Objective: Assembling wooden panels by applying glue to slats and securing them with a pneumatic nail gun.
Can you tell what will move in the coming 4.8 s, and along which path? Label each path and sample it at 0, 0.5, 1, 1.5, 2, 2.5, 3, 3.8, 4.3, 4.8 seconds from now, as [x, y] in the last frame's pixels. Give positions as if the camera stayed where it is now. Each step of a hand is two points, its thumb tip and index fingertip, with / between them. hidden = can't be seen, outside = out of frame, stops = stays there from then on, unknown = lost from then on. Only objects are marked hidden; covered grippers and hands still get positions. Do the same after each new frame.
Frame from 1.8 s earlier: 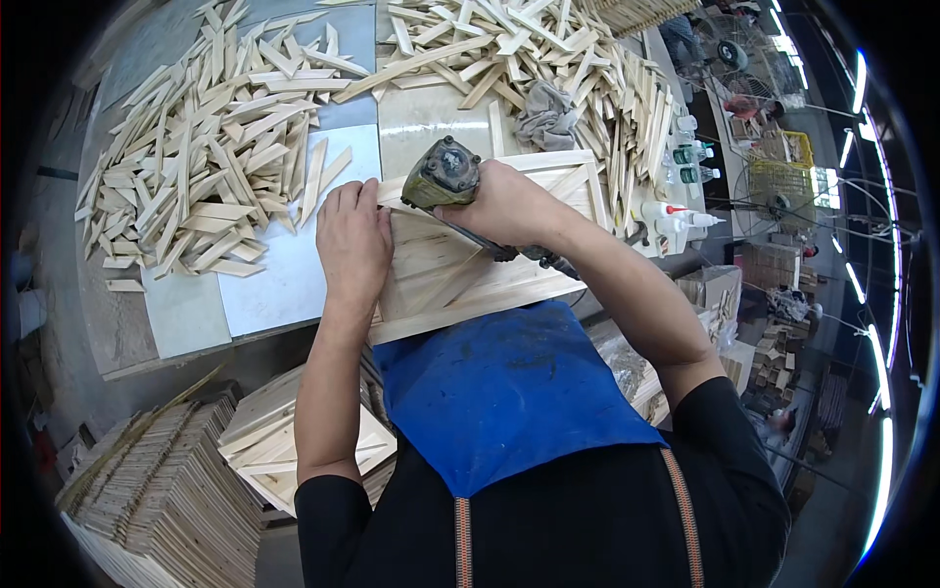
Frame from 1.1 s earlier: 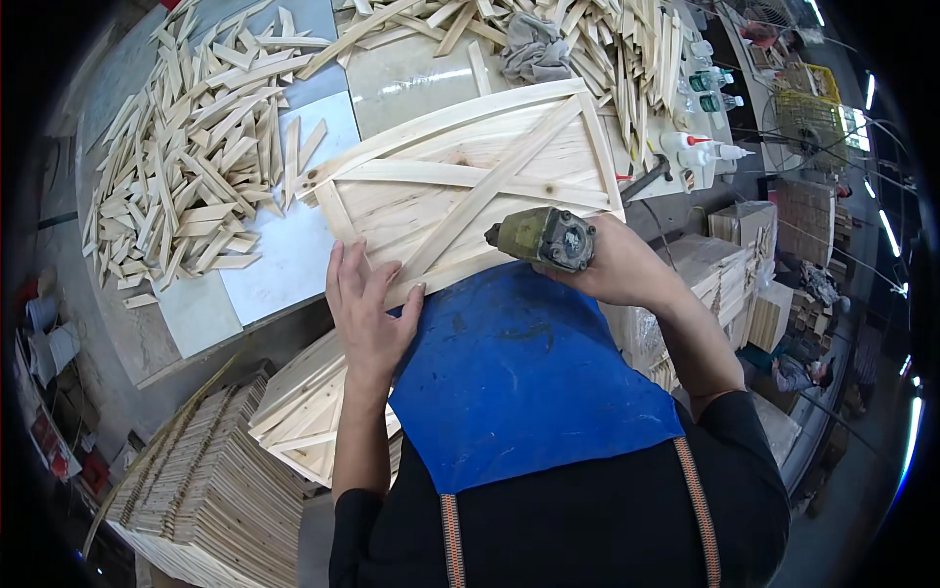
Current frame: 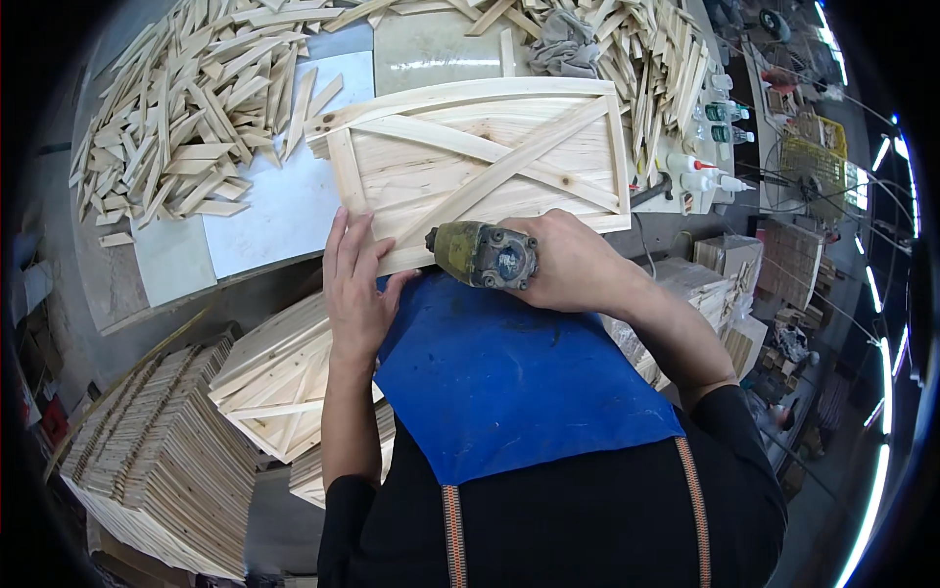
olive green pneumatic nail gun: [485, 256] [465, 263] [604, 187] [565, 167] [666, 144] [650, 119] [646, 115] [674, 252] [639, 196] [607, 143]
wooden panel with X brace: [477, 169] [486, 169] [488, 169] [486, 162] [508, 159] [504, 158] [501, 162] [531, 156] [208, 254] [298, 480]
left hand: [407, 271]/[386, 244] [409, 274]/[393, 247] [398, 273]/[384, 246] [399, 272]/[383, 245] [434, 232]/[429, 207] [464, 211]/[467, 183] [461, 214]/[464, 185] [507, 178]/[514, 136] [206, 277]/[157, 267] [299, 491]/[298, 501]
right hand: [506, 277]/[504, 254] [496, 277]/[495, 258] [586, 210]/[587, 195] [552, 200]/[557, 185] [644, 153]/[646, 159] [627, 127]/[627, 131] [624, 123]/[625, 127] [656, 252]/[653, 268] [637, 214]/[638, 198] [604, 165]/[615, 141]

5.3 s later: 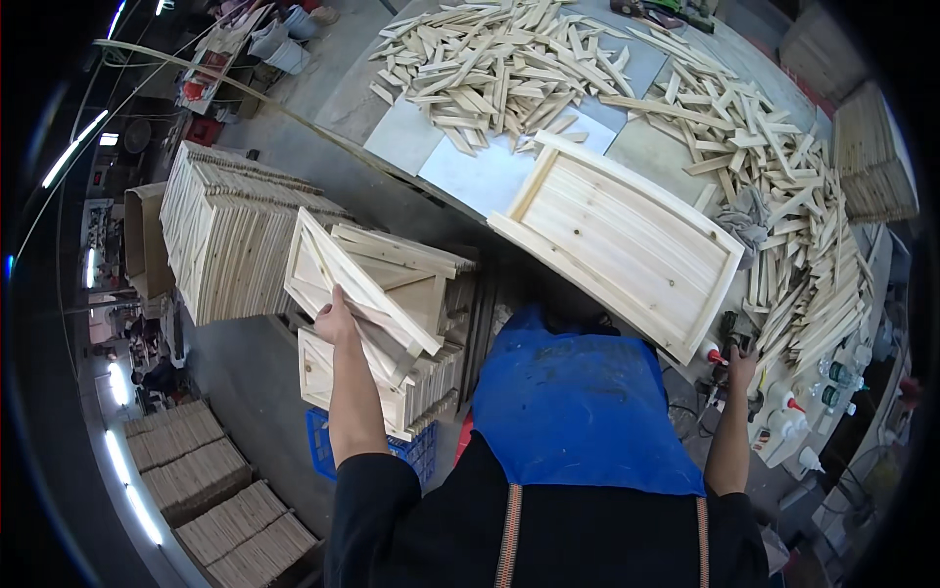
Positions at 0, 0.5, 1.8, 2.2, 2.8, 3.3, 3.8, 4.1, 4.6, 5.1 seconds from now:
olive green pneumatic nail gun: [733, 338] [738, 362] [734, 352] stops
wooden panel with X brace: [352, 297] [383, 291] hidden hidden hidden hidden hidden [391, 265] stops
long wooden slat: hidden hidden hidden hidden [819, 336] [775, 220] [720, 274] [660, 256] [628, 254] [634, 257]
left hand: [336, 286]/[334, 308] [361, 271]/[365, 293] [527, 210]/[520, 203] [616, 251]/[614, 240] [660, 278]/[660, 272] [749, 233]/[748, 222] [681, 246]/[699, 229] [626, 241]/[640, 227] [607, 234]/[628, 226] [612, 237]/[634, 233]
right hand: [735, 345]/[757, 341] [731, 403]/[744, 406] [787, 308]/[790, 312] [777, 320]/[776, 322] [781, 342]/[777, 339] [687, 330]/[687, 312] [707, 372]/[696, 370] [694, 382]/[680, 373] [698, 361]/[677, 339] [704, 357]/[692, 337]

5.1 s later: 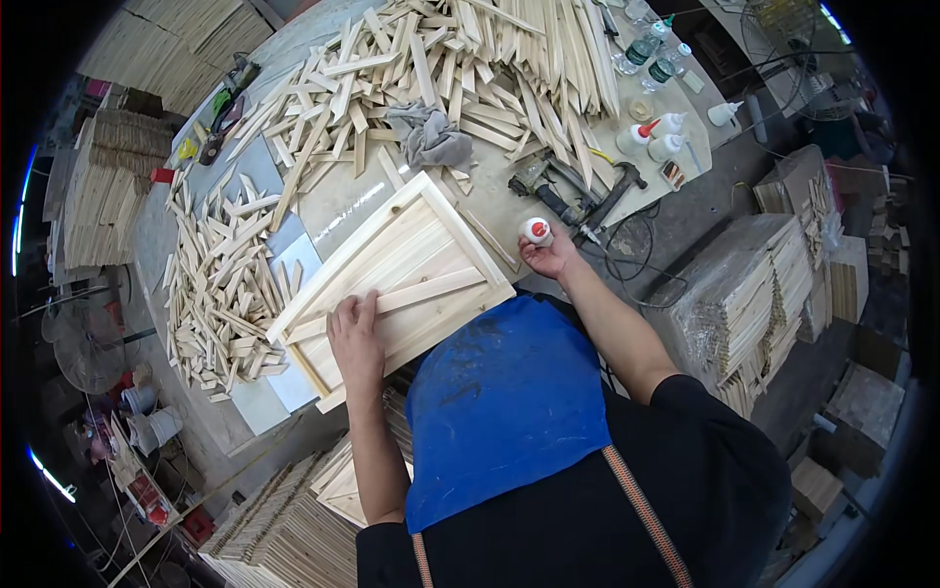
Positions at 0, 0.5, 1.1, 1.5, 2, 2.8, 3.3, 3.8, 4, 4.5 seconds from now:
long wooden slat: [394, 301] [391, 303] [386, 299] [311, 276] [376, 266] [389, 272] [393, 271] [407, 271] [408, 275] [387, 309]
white glue bottle with red nozzle: [538, 232] [533, 234] [531, 230] [546, 216] [399, 379] [395, 421] [395, 435] [404, 351] [422, 290] [572, 142]
left hand: [368, 320]/[371, 295] [383, 319]/[385, 291] [384, 311]/[376, 289] [281, 269]/[292, 246] [347, 244]/[362, 235] [355, 250]/[375, 241] [360, 254]/[372, 231] [375, 250]/[391, 227] [380, 260]/[399, 237] [369, 317]/[383, 289]
right hand: [548, 219]/[521, 228] [546, 217]/[526, 227] [548, 213]/[527, 221] [571, 215]/[545, 190] [445, 364]/[433, 287] [439, 395]/[431, 337] [441, 405]/[435, 356] [434, 323]/[442, 274] [435, 270]/[448, 222] [560, 127]/[561, 128]

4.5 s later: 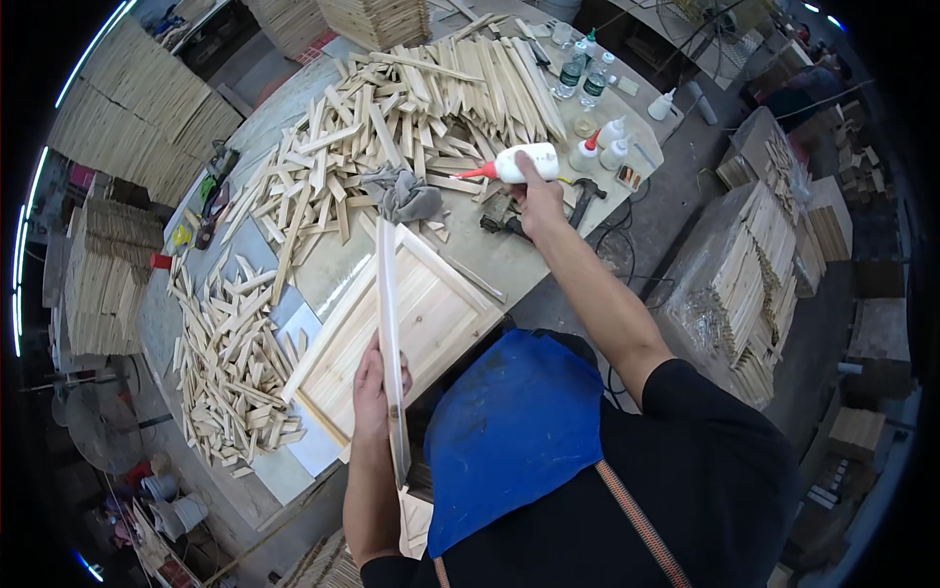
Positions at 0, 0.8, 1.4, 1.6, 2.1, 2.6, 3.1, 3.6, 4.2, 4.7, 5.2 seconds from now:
white glue bottle with red nozzle: [524, 165] [512, 256] stops
short wooden slat: [473, 276] [473, 276] [473, 276] [473, 276] [473, 276] [473, 276] [473, 276] [469, 278] [496, 257] [438, 305] [378, 295]
left hand: [375, 354]/[384, 329] [383, 362]/[391, 339] [391, 360]/[391, 339] [392, 354]/[389, 337] [393, 359]/[369, 331] [324, 355]/[290, 348] [320, 356]/[293, 349] [319, 357]/[292, 346] [320, 353]/[294, 344] [362, 341]/[325, 317] [377, 329]/[370, 306]
right hand: [516, 157]/[518, 158] [520, 261]/[495, 273] [586, 217]/[589, 227] [578, 217]/[584, 224] [563, 234]/[575, 226] [567, 240]/[576, 233] [532, 279]/[535, 272] [495, 311]/[502, 294] [523, 287]/[511, 294] [476, 309]/[473, 319] [464, 278]/[457, 306]

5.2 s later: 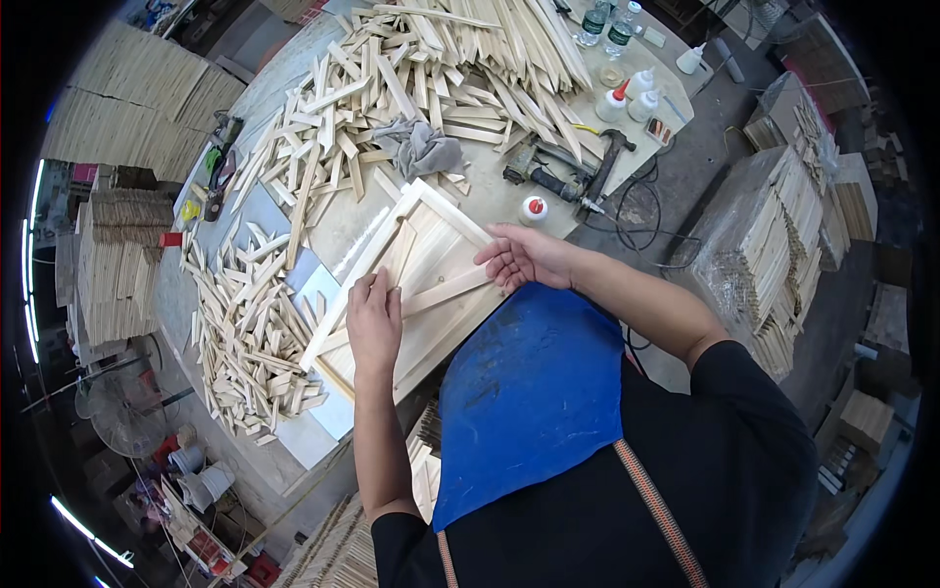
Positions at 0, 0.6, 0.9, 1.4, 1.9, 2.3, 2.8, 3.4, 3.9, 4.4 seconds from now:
long wooden slat: [411, 306] [411, 306] [411, 306] [411, 306] [414, 307] [409, 308] [393, 316] [396, 314] [412, 302] [417, 303]
short wooden slat: [397, 257] [409, 234] [413, 233] [416, 235] [410, 252] stops
left hand: [397, 292]/[389, 269] [406, 264]/[405, 241] [408, 262]/[406, 240] [418, 264]/[411, 240] [400, 337]/[375, 314] [395, 333]/[371, 312] [322, 359]/[301, 360] [331, 339]/[319, 339] [331, 341]/[321, 340] [394, 332]/[381, 312]
right hand: [488, 236]/[481, 265] [500, 241]/[500, 237] [497, 252]/[499, 246] [496, 255]/[499, 249] [572, 225]/[566, 231] [583, 226]/[578, 232] [427, 329]/[413, 318] [369, 346]/[341, 334] [370, 363]/[351, 345] [609, 237]/[607, 239]

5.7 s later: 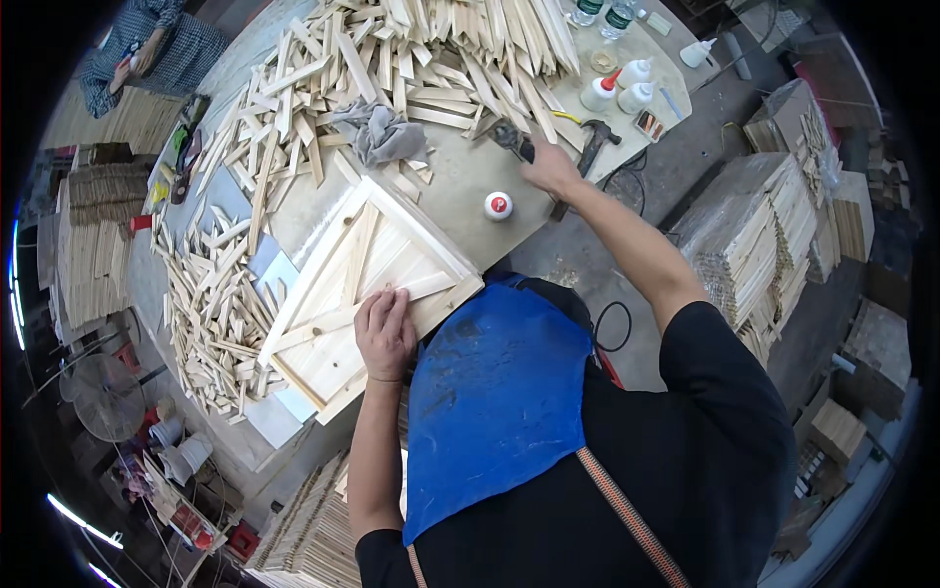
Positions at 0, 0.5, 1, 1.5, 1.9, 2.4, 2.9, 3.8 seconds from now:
olive green pneumatic nail gun: [517, 146] [494, 262] [484, 269] [446, 271] [388, 304] [350, 317] [280, 342] [360, 290]
long wooden slat: [364, 312] [358, 314] [357, 312] [349, 316] [342, 318] [326, 327] [295, 341] [339, 320]
left hand: [401, 315]/[403, 292] [389, 322]/[376, 299] [349, 352]/[316, 339] unknown
right hand: [527, 166]/[532, 143] [511, 281]/[521, 268] [506, 288]/[522, 276] [475, 284]/[490, 269] [414, 312]/[421, 289] [380, 323]/[395, 301] [306, 344]/[320, 325] [387, 303]/[412, 291]

